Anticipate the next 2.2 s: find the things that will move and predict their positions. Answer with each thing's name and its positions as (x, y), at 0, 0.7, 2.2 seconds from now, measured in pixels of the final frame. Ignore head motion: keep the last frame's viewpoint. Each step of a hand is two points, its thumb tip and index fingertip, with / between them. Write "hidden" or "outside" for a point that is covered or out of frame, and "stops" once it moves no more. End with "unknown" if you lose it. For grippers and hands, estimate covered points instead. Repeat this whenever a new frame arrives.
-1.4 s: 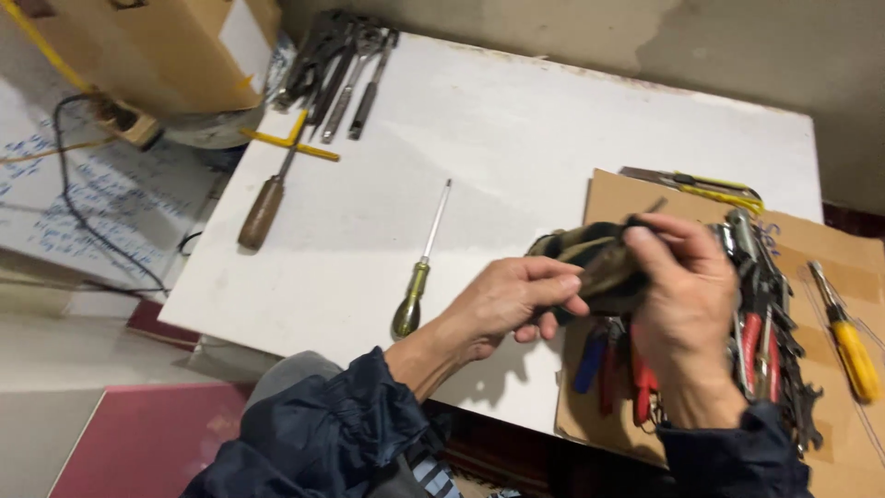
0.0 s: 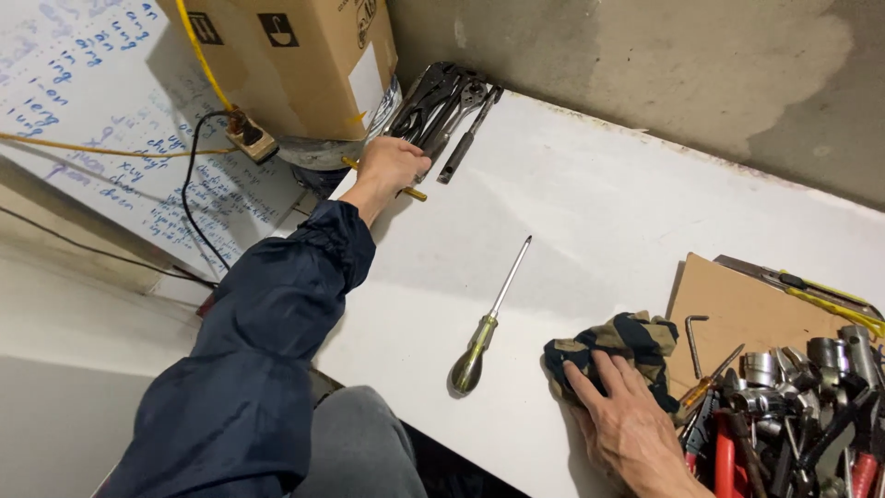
left hand: (429, 163)/(426, 160) (420, 146)/(416, 141) (419, 148)/(429, 139)
right hand: (610, 419)/(570, 362) (589, 415)/(567, 363) (576, 423)/(569, 370)

